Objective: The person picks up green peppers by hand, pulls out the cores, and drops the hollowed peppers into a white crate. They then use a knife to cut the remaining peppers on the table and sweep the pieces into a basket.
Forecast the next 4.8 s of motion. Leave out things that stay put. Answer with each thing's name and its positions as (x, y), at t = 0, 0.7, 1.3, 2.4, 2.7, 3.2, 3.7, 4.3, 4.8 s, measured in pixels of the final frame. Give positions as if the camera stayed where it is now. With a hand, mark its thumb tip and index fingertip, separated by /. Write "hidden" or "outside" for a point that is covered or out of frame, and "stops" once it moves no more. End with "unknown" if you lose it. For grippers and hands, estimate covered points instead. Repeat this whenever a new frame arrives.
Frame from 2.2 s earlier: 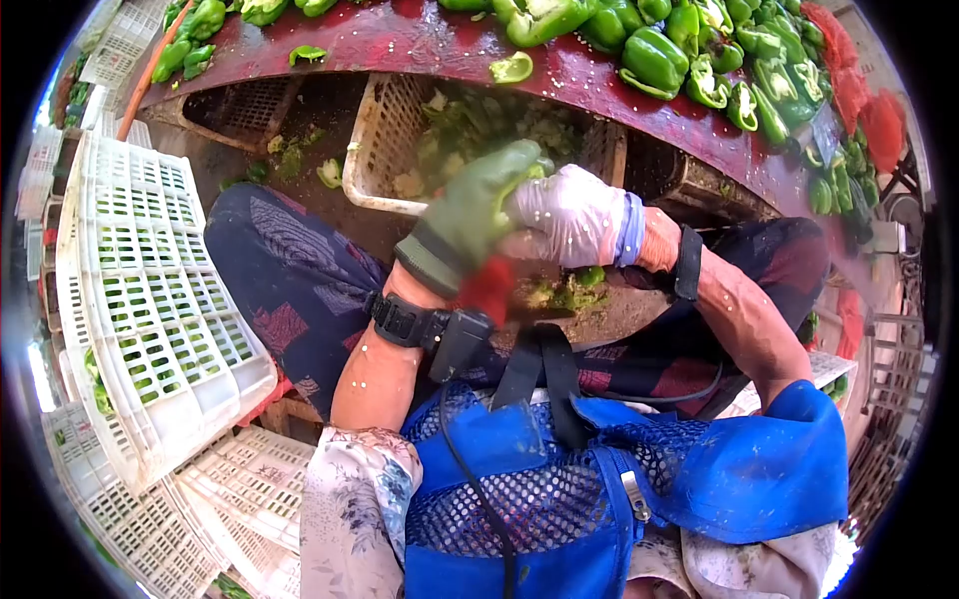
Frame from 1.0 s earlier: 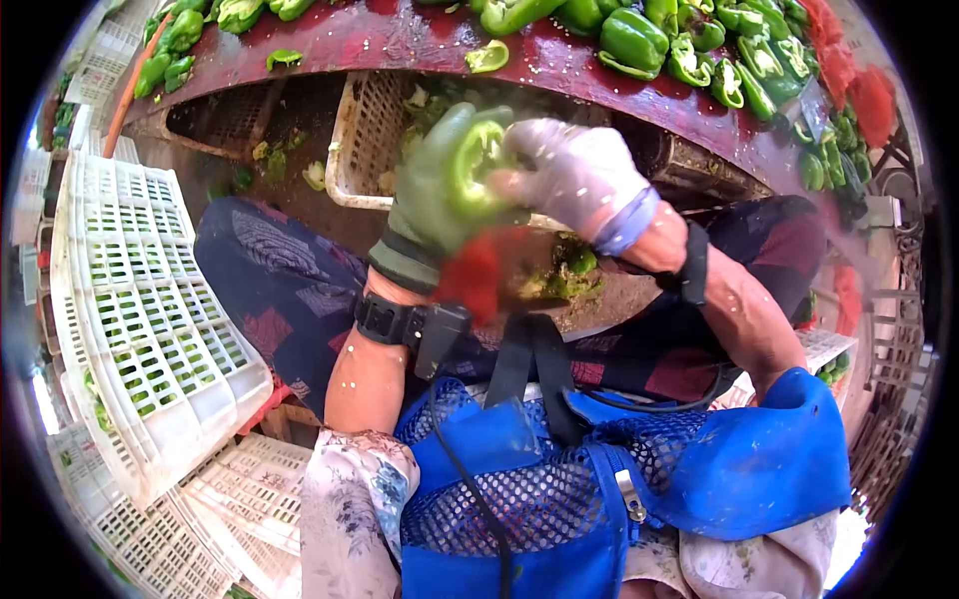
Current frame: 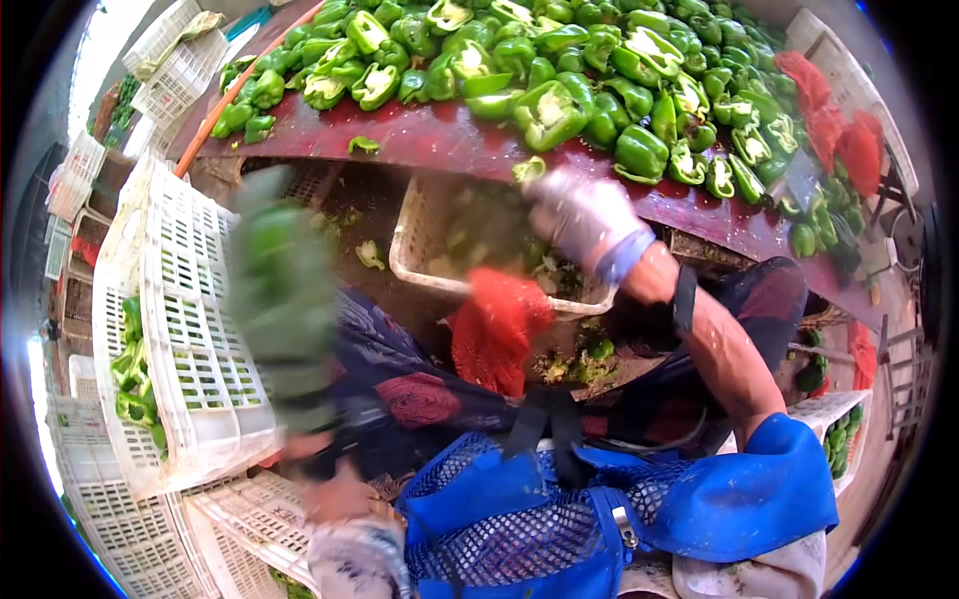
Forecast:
large split green bell pepper: (551, 114) (474, 181) (504, 263) (507, 245) (493, 235) (530, 198) (577, 160) (541, 209) (521, 226)
left hand: (318, 223)/(288, 182) (441, 140)/(459, 124) (526, 253)/(510, 207) (500, 224)/(501, 209) (456, 211)/(476, 200) (449, 210)/(471, 169) (472, 199)/(483, 171) (494, 215)/(496, 193) (438, 205)/(461, 169)
right hand: (540, 200)/(538, 198) (490, 210)/(483, 142) (515, 286)/(514, 255) (521, 274)/(524, 262) (563, 189)/(553, 167) (545, 206)/(548, 147) (583, 174)/(579, 123) (544, 225)/(550, 173) (501, 263)/(453, 209)

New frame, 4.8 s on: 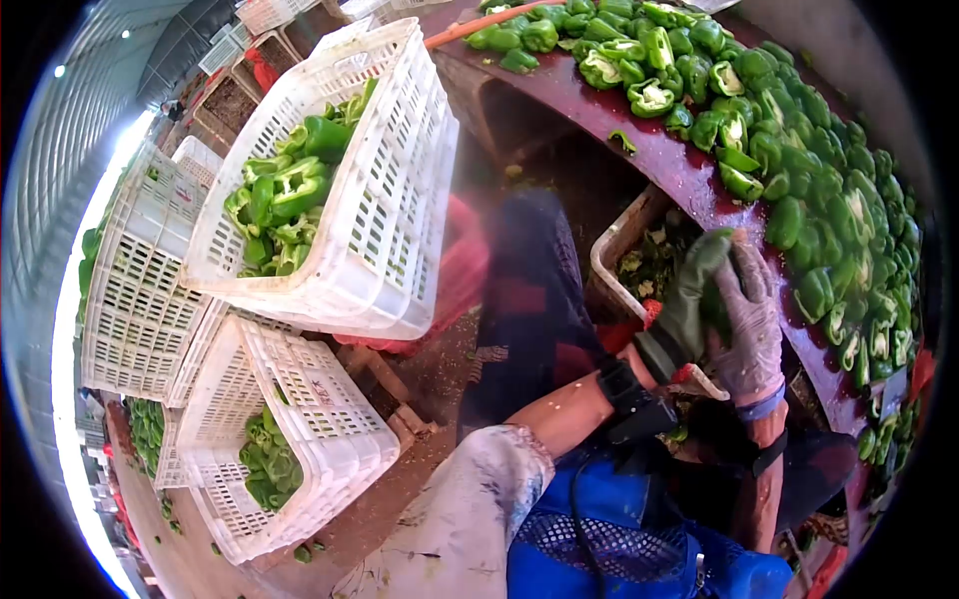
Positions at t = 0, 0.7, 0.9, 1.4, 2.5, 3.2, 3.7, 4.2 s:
elongated green bell pepper half: (784, 222) (782, 224) (779, 202) (733, 251) (718, 292) (737, 281) (717, 249) hidden
left hand: (713, 240)/(732, 224) (601, 113)/(646, 110) (719, 216)/(737, 229) (732, 215)/(754, 223) (732, 281)/(744, 279) (751, 274)/(756, 243) (745, 249)/(764, 213) (403, 362)/(401, 343)
right hand: (719, 312)/(722, 250) (790, 218)/(804, 204) (789, 206)/(800, 198) (753, 291)/(759, 261) (717, 324)/(725, 317) (753, 302)/(756, 298) (812, 306)/(816, 306) (869, 320)/(873, 317)

